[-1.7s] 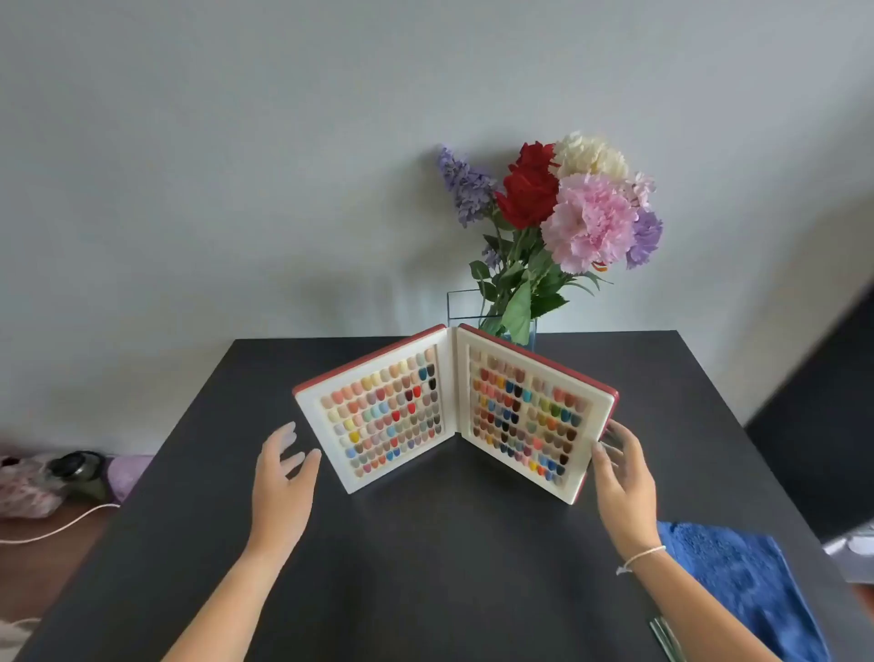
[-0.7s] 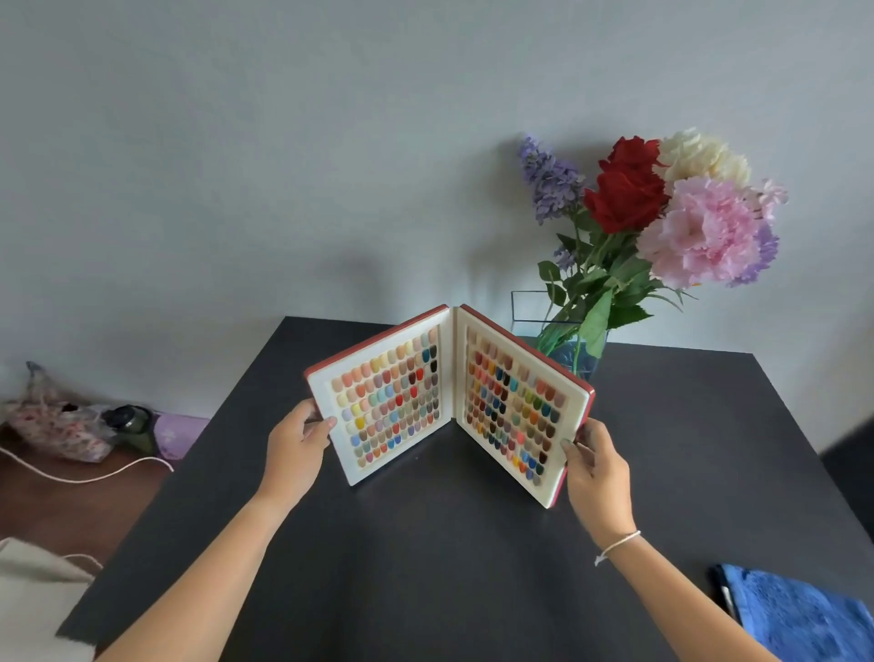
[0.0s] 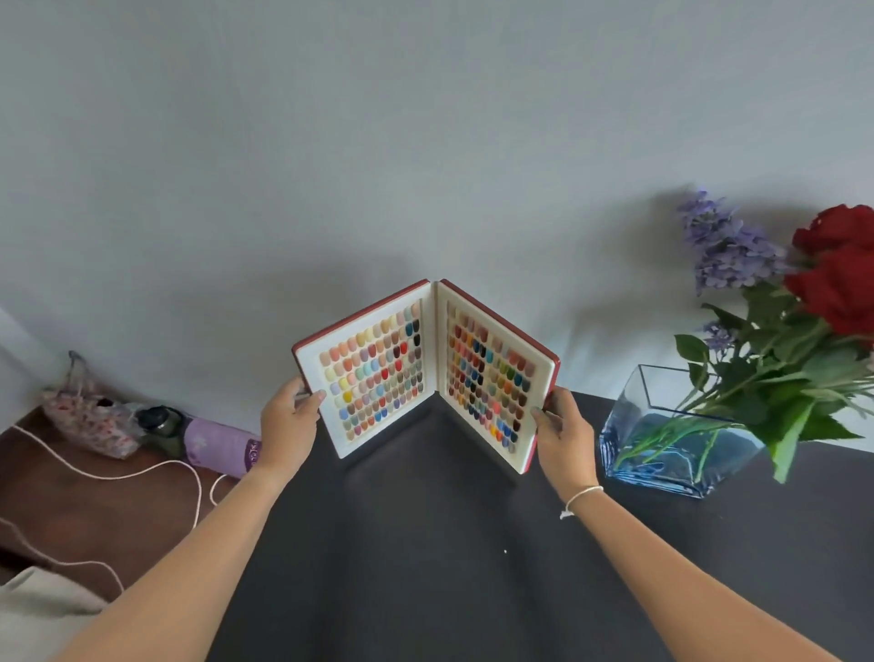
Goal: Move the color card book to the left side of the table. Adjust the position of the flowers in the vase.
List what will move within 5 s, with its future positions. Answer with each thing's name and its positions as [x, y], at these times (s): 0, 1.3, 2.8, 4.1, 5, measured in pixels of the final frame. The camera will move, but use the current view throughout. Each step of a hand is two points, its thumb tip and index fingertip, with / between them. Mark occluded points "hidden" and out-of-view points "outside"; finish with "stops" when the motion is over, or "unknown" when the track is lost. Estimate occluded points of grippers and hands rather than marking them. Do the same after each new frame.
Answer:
bunch of mixed flowers: [799, 300] [799, 300] [757, 291] [697, 301] [697, 302]
left hand: [324, 394]/[321, 385] [722, 395]/[741, 366] [707, 340]/[688, 332] [634, 377]/[638, 384] [634, 385]/[645, 381]
right hand: [529, 412]/[530, 394] outside [817, 398]/[811, 399] [823, 388]/[815, 398] [821, 379]/[805, 376]

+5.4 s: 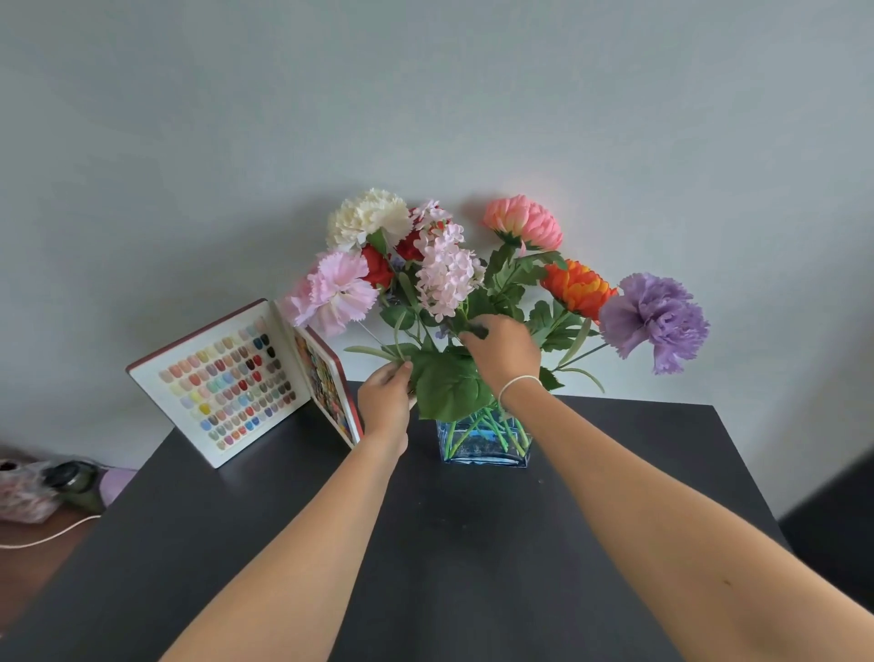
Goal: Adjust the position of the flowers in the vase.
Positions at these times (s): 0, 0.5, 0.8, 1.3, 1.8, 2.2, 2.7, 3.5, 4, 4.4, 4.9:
left hand: [408, 364]/[413, 358] [407, 365]/[413, 366] [412, 365]/[417, 365] [410, 365]/[415, 367] [413, 371]/[418, 373] [419, 375]/[426, 375] [418, 389]/[418, 388] [416, 387]/[418, 390] [420, 391]/[422, 395] [433, 399]/[433, 404] [429, 414]/[429, 417]
right hand: [465, 329]/[467, 324] [522, 342]/[525, 362] [532, 345]/[543, 376] [539, 332]/[540, 344] [541, 340]/[537, 341] [548, 354]/[542, 353] [552, 383]/[545, 379] [569, 413]/[569, 420] [582, 386]/[580, 393] [583, 402]/[582, 408] [600, 428]/[599, 433]

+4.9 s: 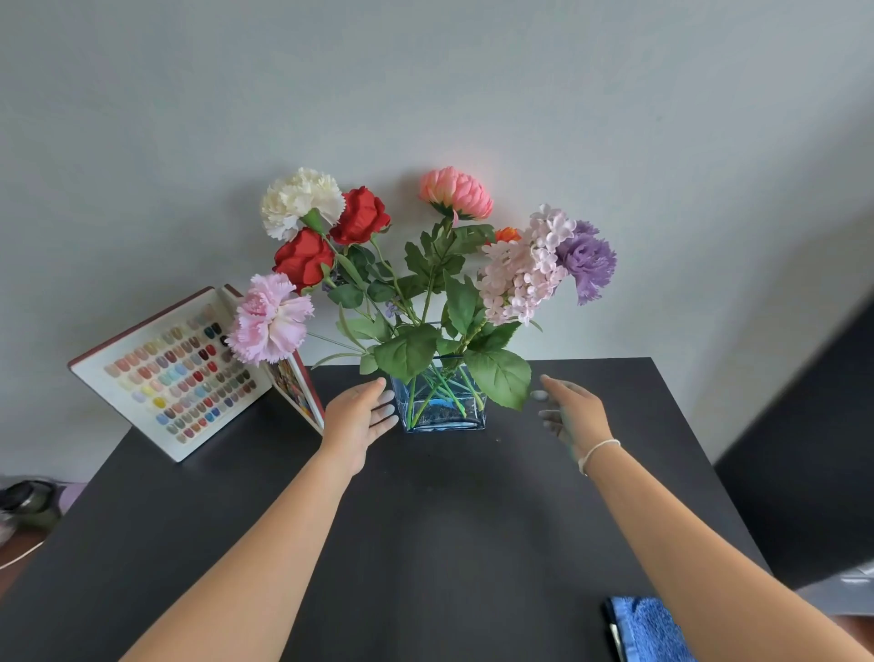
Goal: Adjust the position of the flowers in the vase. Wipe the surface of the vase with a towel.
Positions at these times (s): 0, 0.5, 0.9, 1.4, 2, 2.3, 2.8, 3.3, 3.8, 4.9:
blue towel: [650, 631] [650, 631] [650, 631] outside outside [567, 567] [382, 517] [351, 646] [389, 561] [393, 457]
left hand: [383, 382]/[383, 385] [409, 448]/[413, 450] [509, 525]/[517, 522] [632, 625]/[615, 578] [599, 598]/[599, 593] [491, 511]/[493, 504] [388, 440]/[390, 432] [362, 479]/[364, 467] [384, 429]/[378, 417] [390, 379]/[400, 354]
right hand: [541, 379]/[540, 384] [550, 452]/[547, 456] [623, 547]/[619, 543] [733, 659]/[749, 631] [692, 588]/[695, 591] [589, 511]/[600, 503] [469, 437]/[470, 435] [456, 487]/[458, 494] [477, 434]/[476, 432] [413, 403]/[462, 384]

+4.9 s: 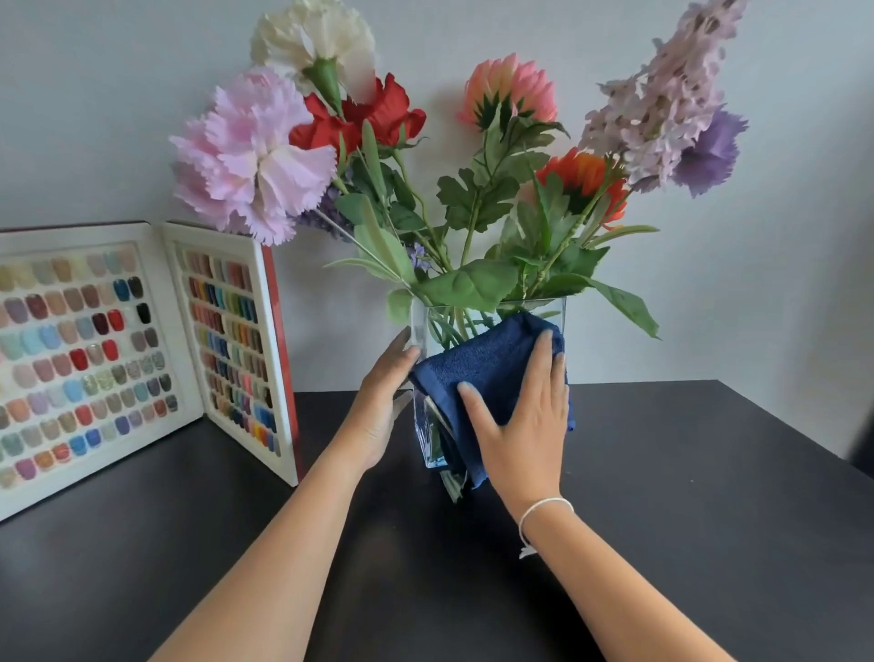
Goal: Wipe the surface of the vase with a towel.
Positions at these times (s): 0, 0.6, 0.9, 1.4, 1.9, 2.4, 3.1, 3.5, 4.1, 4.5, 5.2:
blue towel: [489, 382] [485, 377] [521, 364] [530, 373] [502, 369] [483, 381] [480, 374] [498, 389] [531, 399] [531, 430] [494, 435]
left hand: [422, 346]/[430, 324] [426, 343]/[438, 332] [425, 342]/[435, 329] [425, 349]/[437, 336] [425, 346]/[435, 331] [425, 347]/[447, 340] [421, 348]/[446, 335] [422, 347]/[447, 336] [424, 352]/[432, 332] [438, 361]/[415, 335] [438, 373]/[408, 337]
right hand: [460, 382]/[551, 330] [449, 382]/[469, 329] [518, 345]/[534, 297] [516, 370]/[528, 323] [476, 376]/[479, 322] [465, 404]/[442, 343] [465, 390]/[442, 328] [501, 407]/[472, 352] [542, 379]/[534, 332] [546, 425]/[523, 377] [493, 469]/[441, 443]

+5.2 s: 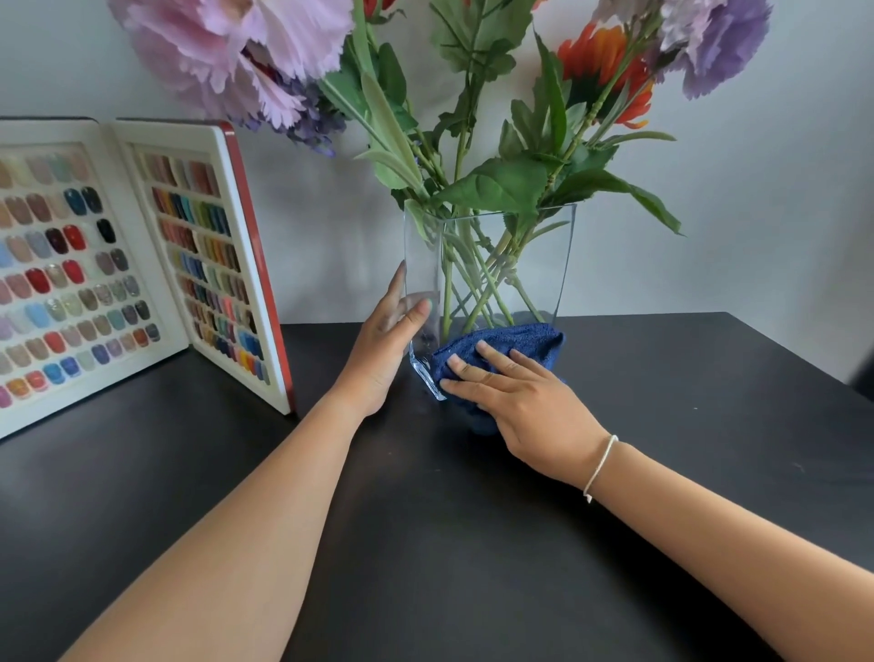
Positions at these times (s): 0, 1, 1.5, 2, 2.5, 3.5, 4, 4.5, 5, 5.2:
blue towel: [497, 360] [549, 373] [574, 369] [576, 366] [561, 371] [550, 372] [561, 371] [580, 372] [583, 303] [538, 300]
left hand: [436, 297]/[403, 261] [448, 325]/[404, 263] stops
right hand: [493, 398]/[439, 372] [537, 381]/[506, 376] [560, 374]/[532, 354] [556, 370]/[528, 349] [520, 380]/[491, 358] [525, 378]/[493, 363] [503, 389]/[474, 367] [534, 379]/[503, 360] [623, 262]/[623, 231] [534, 299]/[551, 258]

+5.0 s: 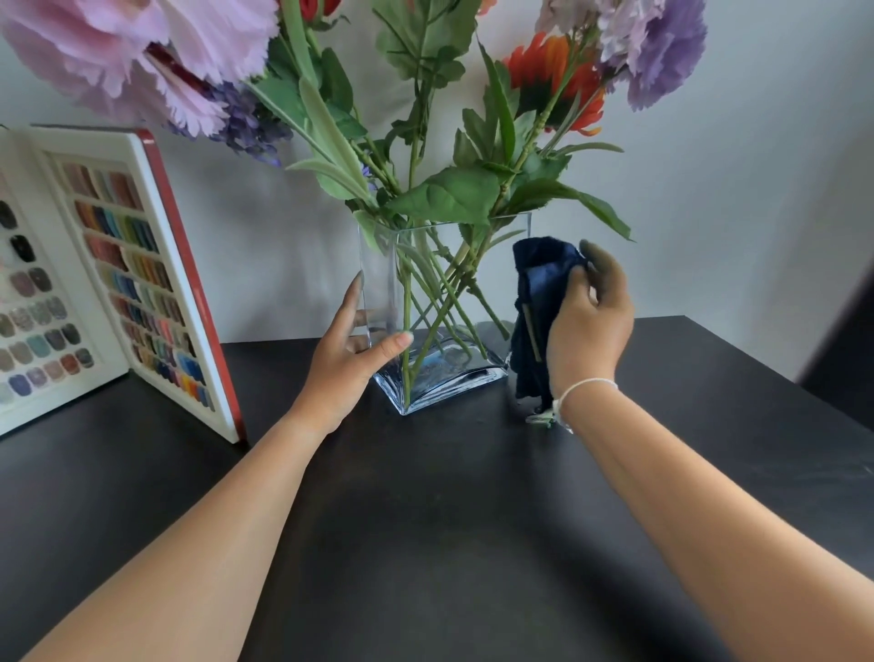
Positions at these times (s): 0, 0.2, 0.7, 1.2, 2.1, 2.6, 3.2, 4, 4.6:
blue towel: [542, 314] [497, 312] [502, 307] [489, 390] [489, 414] [505, 408] [552, 403] [499, 422] [446, 312]
left hand: [412, 334]/[362, 268] [408, 335]/[360, 267] [409, 332]/[360, 266] [414, 334]/[363, 266] [407, 335]/[360, 268] [407, 336]/[359, 269] [407, 335]/[360, 267] [409, 329]/[361, 266] [385, 313]/[360, 267]
right hand: [579, 272]/[578, 241] [493, 311]/[509, 269] [515, 281]/[520, 241] [488, 372]/[465, 346] [425, 417]/[389, 399] [467, 412]/[428, 384] [519, 390]/[481, 356] [430, 421]/[382, 400] [452, 304]/[443, 254]

